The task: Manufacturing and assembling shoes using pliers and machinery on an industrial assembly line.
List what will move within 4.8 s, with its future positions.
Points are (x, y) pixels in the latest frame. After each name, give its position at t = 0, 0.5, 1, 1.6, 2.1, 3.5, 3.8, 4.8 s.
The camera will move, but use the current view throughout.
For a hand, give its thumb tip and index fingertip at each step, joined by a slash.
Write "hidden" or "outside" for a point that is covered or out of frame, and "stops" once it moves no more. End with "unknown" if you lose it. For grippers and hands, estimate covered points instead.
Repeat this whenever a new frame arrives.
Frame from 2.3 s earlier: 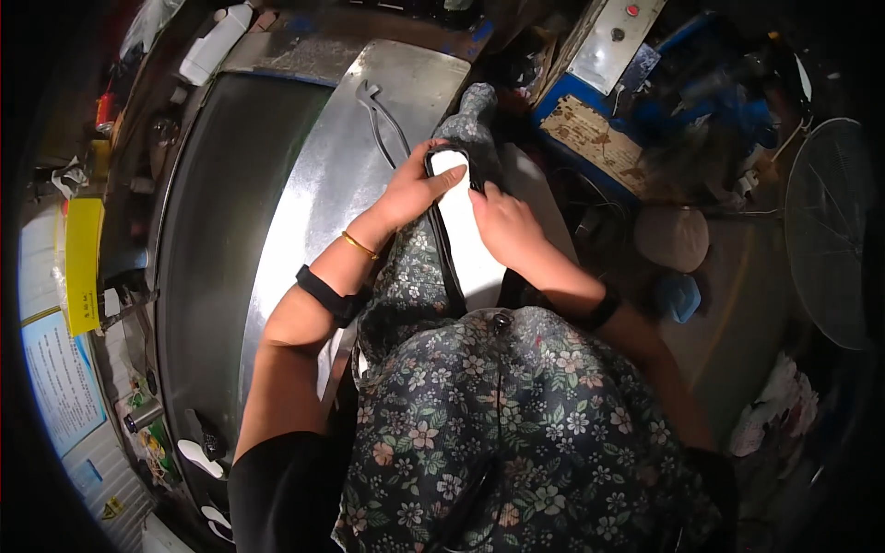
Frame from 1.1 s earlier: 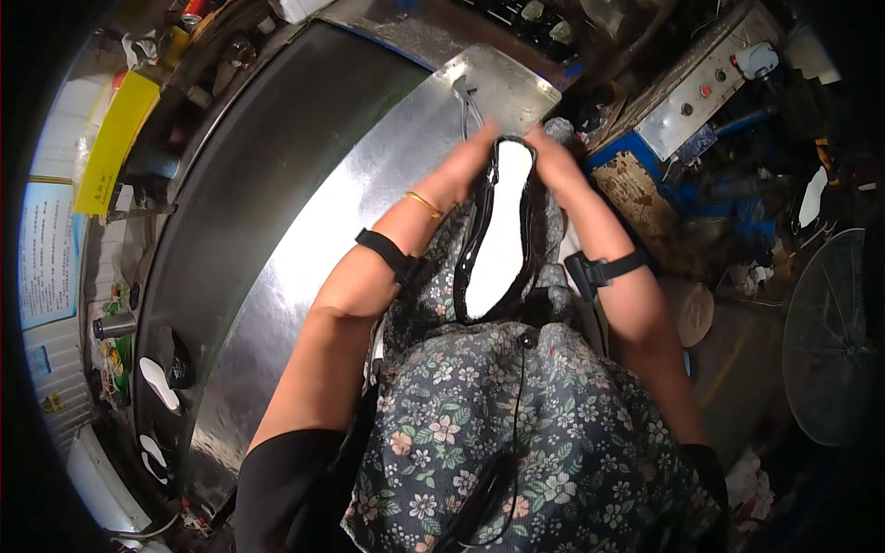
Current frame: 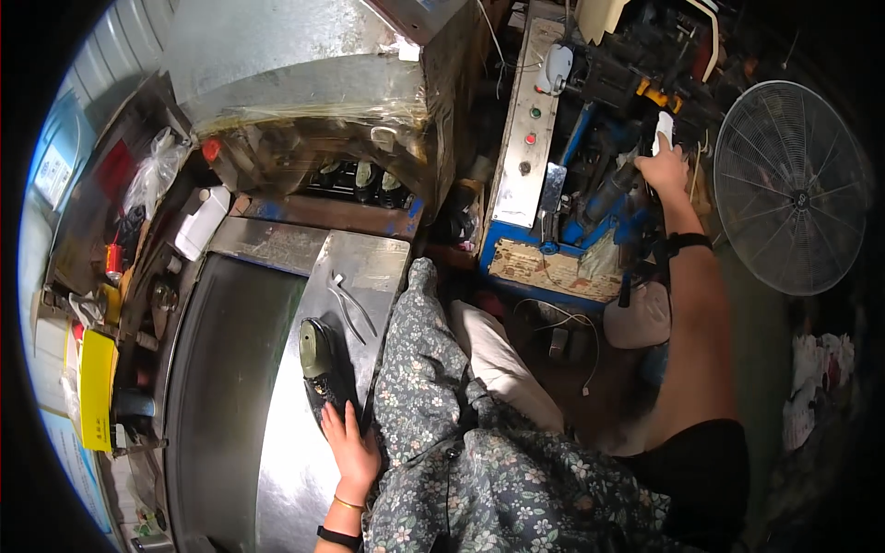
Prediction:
black loafer on green last: (325, 373) (326, 384) (326, 384) (343, 348) (669, 136) hidden hidden (608, 187)
black loafer on green last: (660, 138) (403, 330) (423, 364) (336, 200) stops
black loafer on green last: hidden outside outside outside outside outside outside (422, 386)
left hand: (368, 431)/(346, 402) (347, 314)/(374, 299) (301, 397)/(287, 390) (341, 355)/(332, 345) (394, 406)/(385, 387) (313, 444)/(293, 437) (255, 549)/outside (385, 317)/(407, 320)
right hand: (642, 159)/(661, 135) (451, 405)/(457, 307) (458, 337)/(430, 332) (369, 370)/(360, 336) (656, 173)/(671, 133) unknown

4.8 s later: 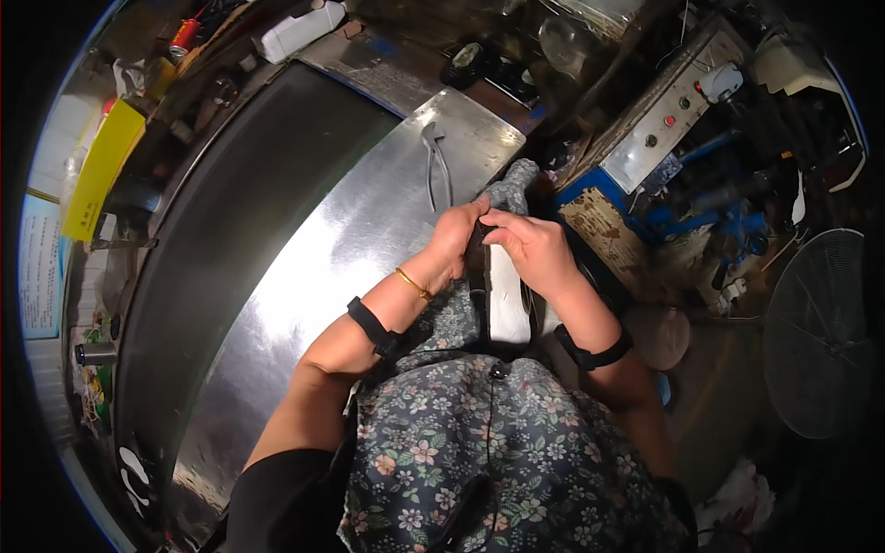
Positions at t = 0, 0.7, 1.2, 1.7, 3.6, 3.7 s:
black loafer on green last: (795, 200) (795, 200) (795, 200) (795, 200) (764, 199) (753, 195)
black loafer on green last: (502, 283) (496, 288) (504, 287) (463, 272) (402, 224) (402, 224)
left hand: (482, 194)/(500, 209) (501, 237)/(496, 213) (506, 236)/(503, 215) (464, 219)/(441, 232) (487, 264)/(486, 243) (496, 249)/(498, 235)
right hand: (489, 236)/(489, 219) (524, 252)/(501, 263) (502, 271)/(512, 250) (470, 248)/(498, 230) (738, 233)/(772, 222) (722, 237)/(761, 222)

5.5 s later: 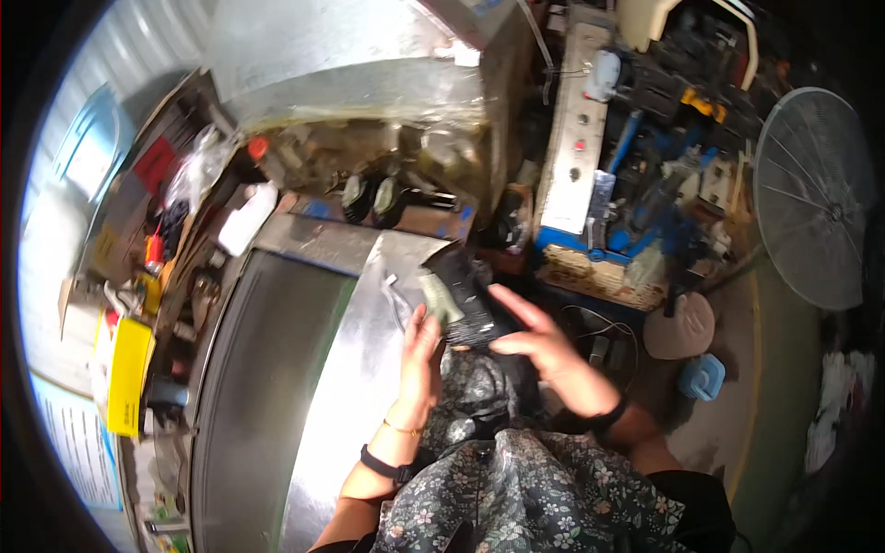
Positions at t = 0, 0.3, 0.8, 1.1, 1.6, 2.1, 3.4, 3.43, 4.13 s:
black loafer on green last: (465, 301) (711, 168) (715, 146) (719, 155) (700, 123) hidden (701, 158) stops
black loafer on green last: hidden hidden hidden hidden (296, 551) (305, 515) (469, 378) stops
left hand: (428, 329)/(431, 313) (468, 383)/(467, 371) (474, 382)/(475, 374) (479, 381)/(480, 374) (404, 399)/(404, 391) (300, 492)/(277, 491) (463, 335)/(452, 314) (461, 335)/(450, 314) (466, 341)/(458, 319)
right hand: (498, 346)/(493, 291) (700, 208)/(711, 170) (704, 176)/(705, 143) (689, 186)/(701, 150) (690, 141)/(693, 117) (627, 169)/(622, 155) (497, 366)/(494, 372) (495, 367)/(490, 372) (479, 356)/(486, 354)

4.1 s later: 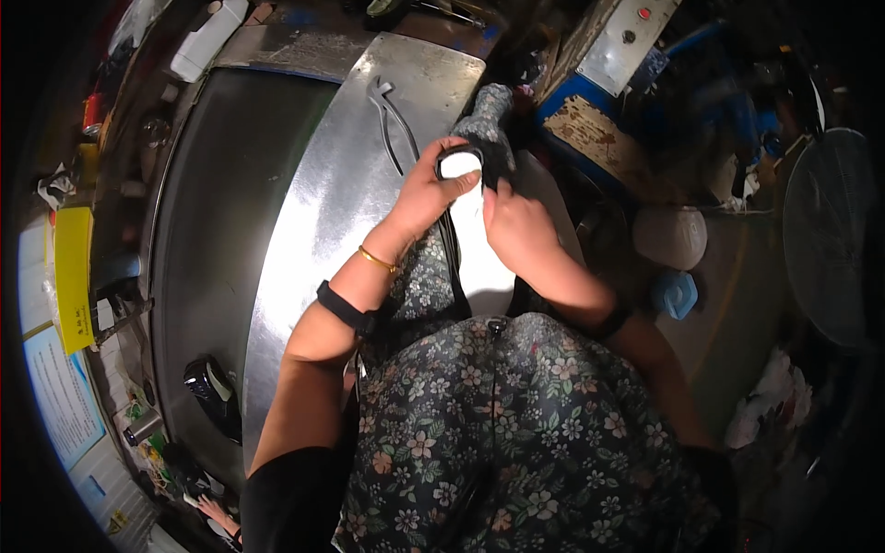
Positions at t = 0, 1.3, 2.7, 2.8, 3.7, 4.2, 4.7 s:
black loafer on green last: (826, 121) (826, 121) (626, 119) (584, 135) (452, 47) (423, 6) (423, 6)
black loafer on green last: (477, 232) (487, 236) (349, 189) (349, 189) (347, 175) (606, 126) (798, 119)
left hand: (477, 179)/(469, 148) (467, 130)/(468, 150) (461, 160)/(474, 138) (444, 133)/(474, 121) (361, 167)/(324, 151) (487, 227)/(465, 160) (444, 246)/(443, 227)
right hand: (487, 201)/(493, 200) (503, 114)/(486, 135) (628, 193)/(673, 142) (574, 220)/(620, 161) (461, 51)/(480, 30) (628, 191)/(631, 116) (789, 143)/(803, 114)

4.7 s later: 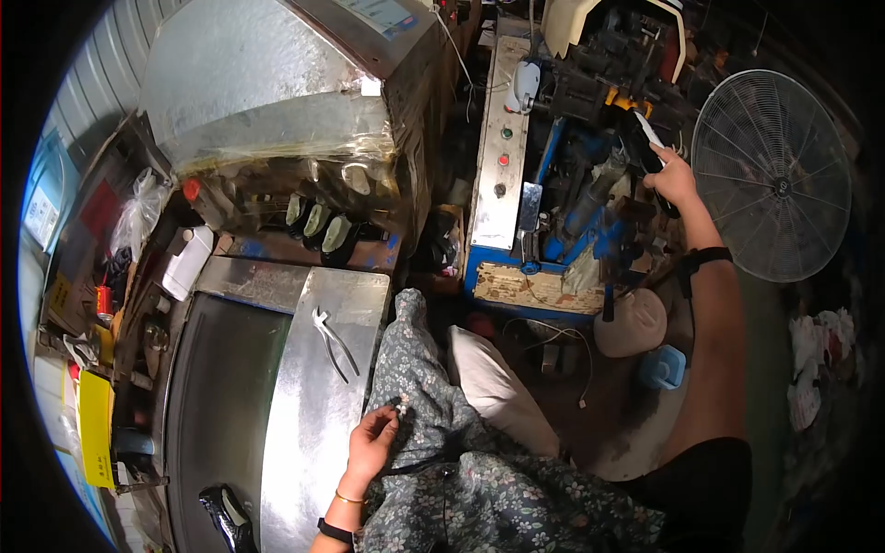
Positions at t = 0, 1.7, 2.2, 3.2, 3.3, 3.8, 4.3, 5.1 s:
black loafer on green last: (650, 152) (633, 138) (625, 140) (639, 176) stops
black loafer on green last: (228, 520) (228, 520) (221, 496) (359, 464) (378, 450) (367, 428) (376, 422) (376, 425)
left hand: (395, 424)/(392, 411) (392, 425)/(390, 412) (246, 522)/(223, 523) (383, 348)/(413, 358) (399, 345)/(423, 352) (390, 357)/(386, 342) (393, 383)/(387, 359) (364, 373)/(380, 380)
right hand: (652, 183)/(652, 143) (629, 166)/(636, 138) (606, 156)/(601, 137) (401, 403)/(391, 369) (419, 394)/(412, 367) (419, 390)/(410, 383) (424, 380)/(424, 386) (404, 388)/(413, 366)

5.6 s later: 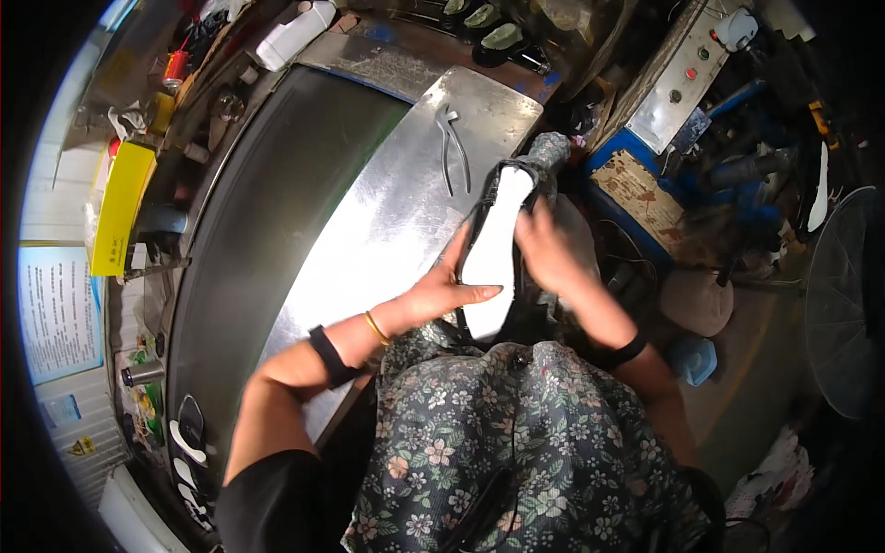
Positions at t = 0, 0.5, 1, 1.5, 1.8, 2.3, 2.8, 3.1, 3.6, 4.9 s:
metal lasting pliers: (454, 148) (458, 145) (579, 310) (560, 304) (550, 315) (592, 339) (543, 306) (509, 136) (462, 136) (462, 136)
black loafer on green last: (816, 188) (816, 188) (816, 188) (816, 188) (816, 188) (816, 188) (816, 188) (816, 188) (816, 188) (414, 56)
black loafer on green last: (495, 252) (503, 315) (518, 314) (523, 313) (526, 310) (527, 315) (510, 310) (413, 208) stops
left hand: (500, 290)/(475, 214) (506, 331)/(503, 291) (510, 329)/(514, 289) (518, 329)/(510, 291) (524, 308)/(528, 292) (554, 315)/(543, 289) (492, 332)/(503, 280) (445, 298)/(448, 255) (467, 303)/(471, 285) (418, 51)/(402, 47)
right hand: (518, 210)/(545, 185) (463, 167)/(473, 156) (587, 340)/(594, 352) (577, 335)/(588, 341) (558, 340)/(567, 337) (586, 371)/(599, 369) (551, 333)/(562, 335) (511, 174)/(515, 162) (633, 173)/(635, 149) (621, 235)/(620, 225)

